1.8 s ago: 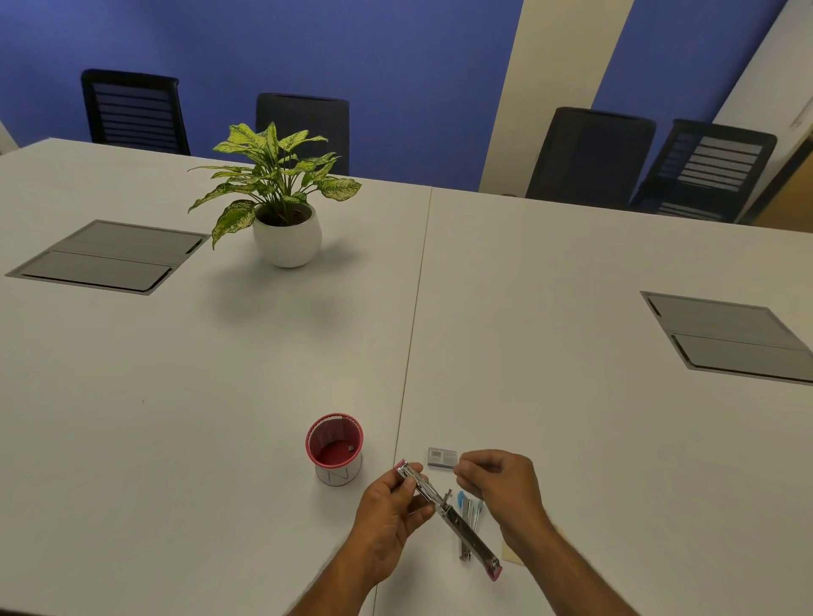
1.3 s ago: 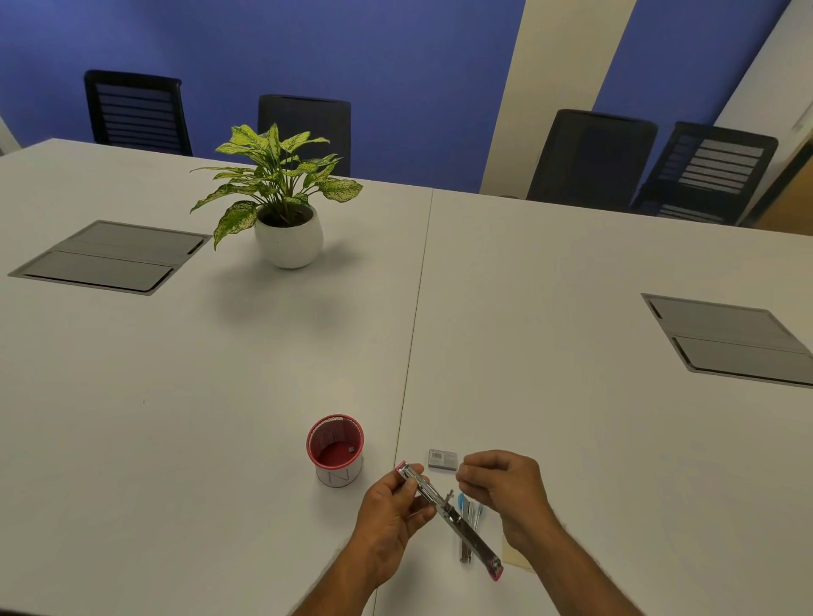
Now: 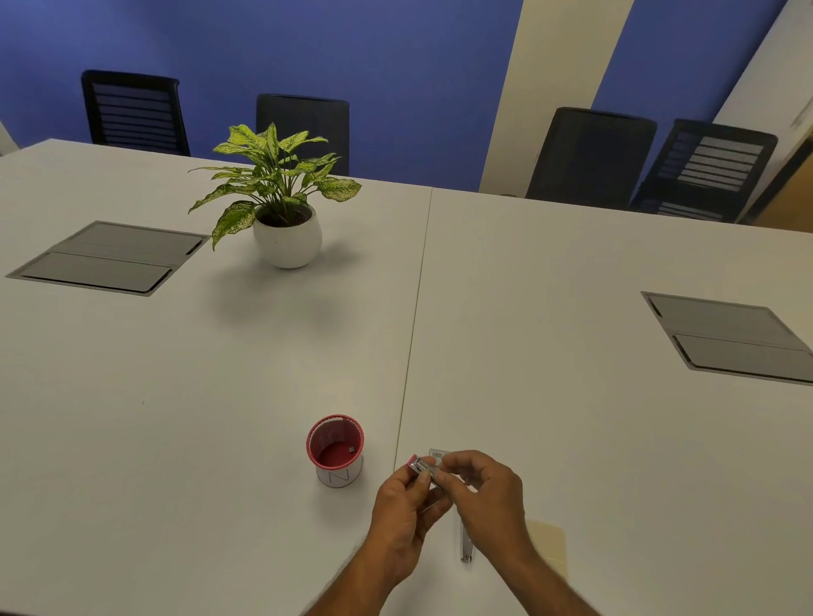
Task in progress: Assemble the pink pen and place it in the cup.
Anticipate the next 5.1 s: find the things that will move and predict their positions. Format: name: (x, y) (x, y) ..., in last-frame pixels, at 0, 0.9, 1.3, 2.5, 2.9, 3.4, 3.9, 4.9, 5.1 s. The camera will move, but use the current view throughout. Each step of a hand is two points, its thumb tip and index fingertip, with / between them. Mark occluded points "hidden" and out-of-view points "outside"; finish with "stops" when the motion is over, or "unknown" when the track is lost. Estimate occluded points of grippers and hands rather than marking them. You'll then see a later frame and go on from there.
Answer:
pink stapler: (429, 474) (432, 473) (444, 484) (464, 520) (458, 511) (457, 500) (444, 506) (438, 508) (437, 508)
left hand: (427, 474)/(438, 460) (429, 474)/(440, 459) (425, 476)/(433, 460) (438, 476)/(434, 454) (431, 475)/(417, 452) (434, 473)/(435, 457) (417, 445)/(447, 459) (404, 440)/(447, 477) (404, 440)/(447, 478)
right hand: (437, 473)/(439, 464) (438, 479)/(442, 473) (449, 512)/(449, 484) (454, 500)/(456, 503) (482, 562)/(468, 517) (448, 493)/(463, 476) (439, 502)/(435, 492) (431, 504)/(419, 505) (432, 504)/(418, 505)

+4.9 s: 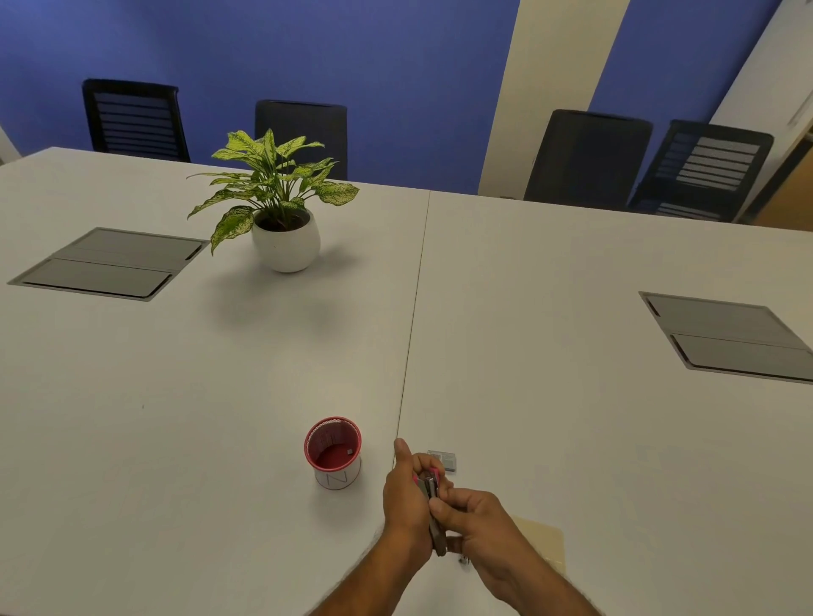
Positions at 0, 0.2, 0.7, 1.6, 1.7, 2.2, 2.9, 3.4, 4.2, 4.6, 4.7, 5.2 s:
pink stapler: (434, 508) (433, 508) (432, 505) (417, 500) (416, 502) (416, 503) (418, 497) (420, 499) (436, 498) (435, 485) stops
yellow paper note: (540, 542) (540, 542) (540, 542) (540, 542) (540, 542) (537, 531) (557, 525) (561, 522) (524, 466) (522, 482) (526, 487) (532, 478)
left hand: (401, 440)/(443, 477) (401, 440)/(443, 478) (403, 437)/(443, 477) (428, 472)/(431, 474) (424, 475)/(428, 476) (422, 474)/(426, 474) (425, 470)/(428, 470) (429, 470)/(431, 472) (461, 487)/(459, 477) (449, 493)/(460, 486) (454, 496)/(464, 489) (471, 487)/(465, 488)
right hand: (428, 504)/(416, 505) (428, 504)/(415, 505) (427, 504)/(414, 508) (499, 540)/(512, 516) (510, 549)/(521, 513) (518, 559)/(524, 522) (537, 542)/(536, 521) (540, 532)/(541, 525) (486, 487)/(483, 475) (482, 469)/(475, 488) (474, 492)/(475, 490) (477, 492)/(476, 471)

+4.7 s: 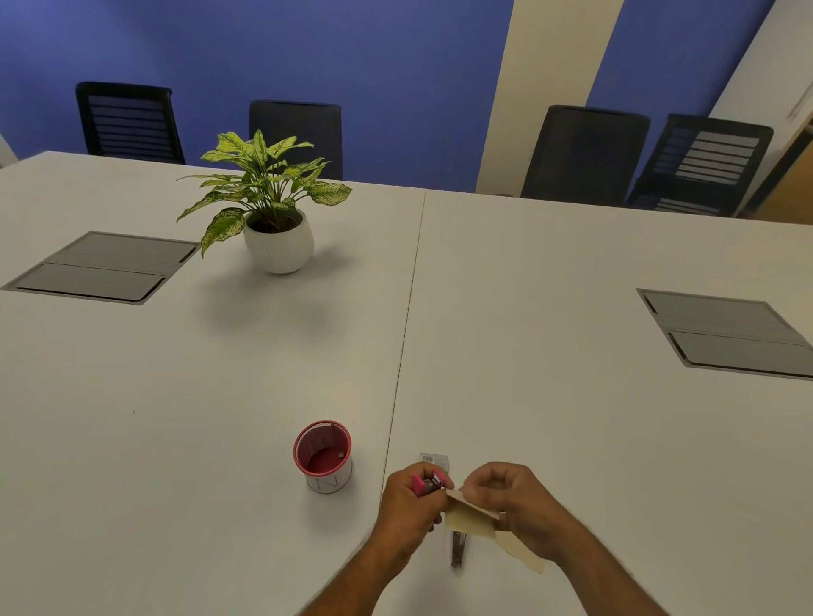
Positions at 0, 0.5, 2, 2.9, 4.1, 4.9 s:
pink stapler: (426, 489) (422, 493) (428, 489) (420, 478) (488, 490) (488, 502)
yellow paper note: (470, 513) (473, 499) (480, 504) (460, 476) (447, 505) (449, 468)
left hand: (443, 500)/(452, 494) (459, 492)/(454, 492) (460, 502)/(458, 495) (439, 477)/(449, 478) (439, 471)/(433, 435) (450, 478)/(441, 454)
right hand: (462, 497)/(464, 494) (466, 497)/(465, 475) (473, 487)/(472, 500) (417, 488)/(440, 474) (455, 501)/(462, 502) (491, 462)/(457, 489)

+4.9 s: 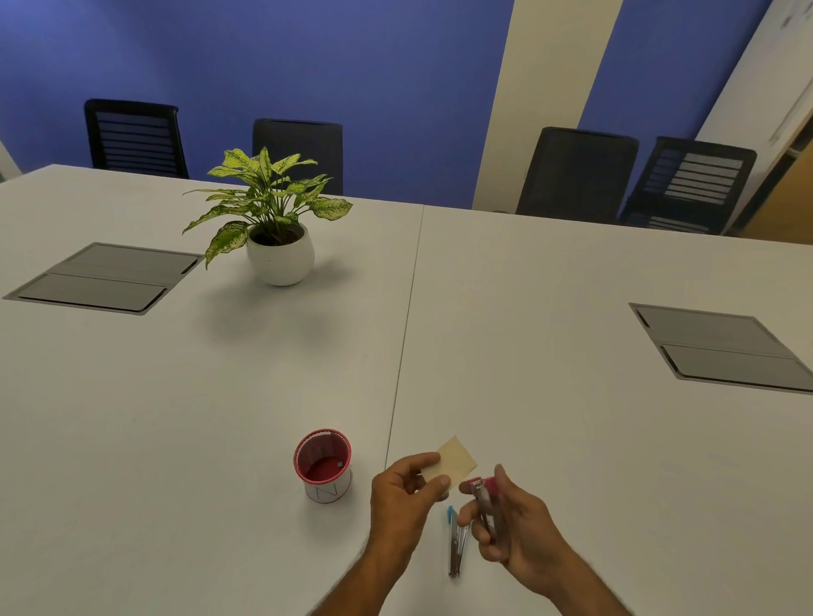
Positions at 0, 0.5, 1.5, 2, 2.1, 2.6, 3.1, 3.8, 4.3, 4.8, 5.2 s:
pink stapler: (486, 508) (482, 522) (486, 521) (488, 511) (503, 510) (505, 480) (527, 450) (524, 443) (524, 450) (467, 505) (429, 524)
yellow paper note: (451, 464) (462, 482) (468, 488) (461, 478) (460, 474) (466, 454) (469, 414) (474, 414) (470, 422) (372, 432) (316, 453)
left hand: (449, 485)/(440, 461) (455, 503)/(457, 472) (464, 507)/(464, 475) (454, 497)/(452, 466) (452, 495)/(450, 464) (450, 450)/(455, 445) (452, 413)/(464, 419) (454, 413)/(470, 424) (451, 420)/(466, 427) (354, 425)/(356, 420) (309, 430)/(309, 427)
right hand: (489, 468)/(456, 496) (465, 483)/(455, 500) (466, 480)/(459, 504) (483, 473)/(470, 493) (475, 484)/(478, 494) (475, 471)/(476, 473) (489, 437)/(499, 404) (472, 416)/(485, 396) (483, 416)/(482, 410) (456, 498)/(452, 475) (428, 527)/(433, 514)

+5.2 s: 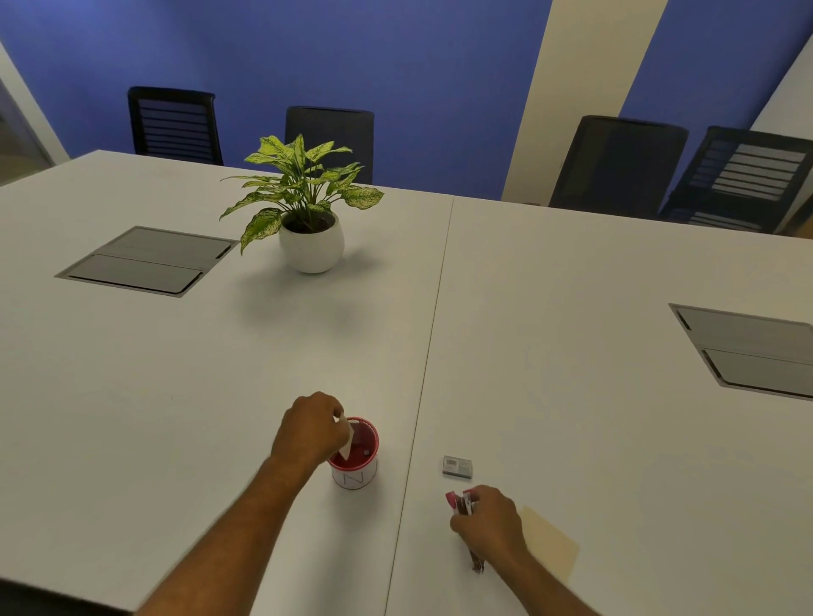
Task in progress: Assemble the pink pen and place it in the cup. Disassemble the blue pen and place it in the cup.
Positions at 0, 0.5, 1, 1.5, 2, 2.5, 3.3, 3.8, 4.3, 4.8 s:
pink stapler: (464, 521) (438, 512) (437, 512) (451, 533) stops
blue stapler: hidden hidden hidden (479, 534) (484, 521) (475, 494) (475, 508) (481, 502) (479, 493) (479, 485)
yellow paper note: (346, 441) (349, 446) (351, 452) stops
left hand: (339, 418)/(339, 414) (349, 441)/(340, 429) (377, 423)/(371, 422) (454, 476)/(452, 469) (468, 487)/(472, 498) (472, 479)/(479, 474) (480, 471)/(494, 489) (466, 466)/(494, 493) (460, 455)/(490, 475) (462, 446)/(490, 468)
right hand: (454, 522)/(459, 509) (438, 517)/(451, 505) (432, 503)/(457, 486) (461, 527)/(493, 510) (471, 528)/(501, 496) (464, 508)/(486, 467) (476, 491)/(464, 489) (468, 498)/(461, 503) (459, 483)/(453, 489) (460, 476)/(454, 479)

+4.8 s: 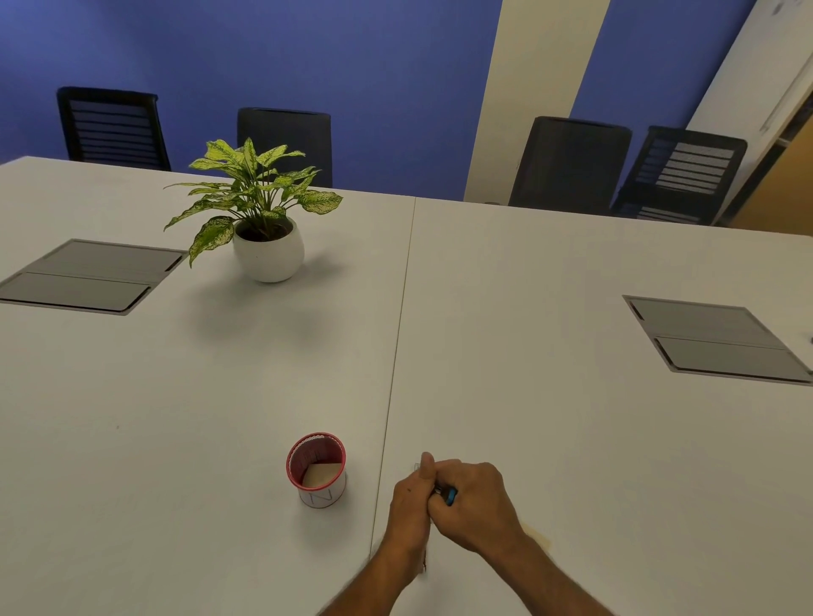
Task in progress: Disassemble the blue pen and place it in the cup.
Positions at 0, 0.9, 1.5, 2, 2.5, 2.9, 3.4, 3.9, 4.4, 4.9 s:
blue stapler: (447, 495) (437, 482) (448, 473) (471, 506) (464, 497) (466, 500) (477, 534) (465, 512) stops
left hand: (429, 455)/(459, 474) (367, 440)/(416, 437) (415, 468)/(419, 453) (435, 455)/(441, 442) (430, 460)/(440, 448) (430, 462)/(439, 453) (425, 461)/(435, 453) (414, 457)/(424, 448) (414, 459)/(422, 448) (421, 462)/(421, 450)
right hand: (428, 487)/(422, 490) (449, 482)/(459, 467) (469, 449)/(461, 452) (450, 455)/(443, 462) (442, 493)/(435, 454) (439, 498)/(440, 476) (435, 481)/(454, 481) (460, 490)/(455, 481) (451, 513)/(441, 500) (453, 509)/(445, 497)

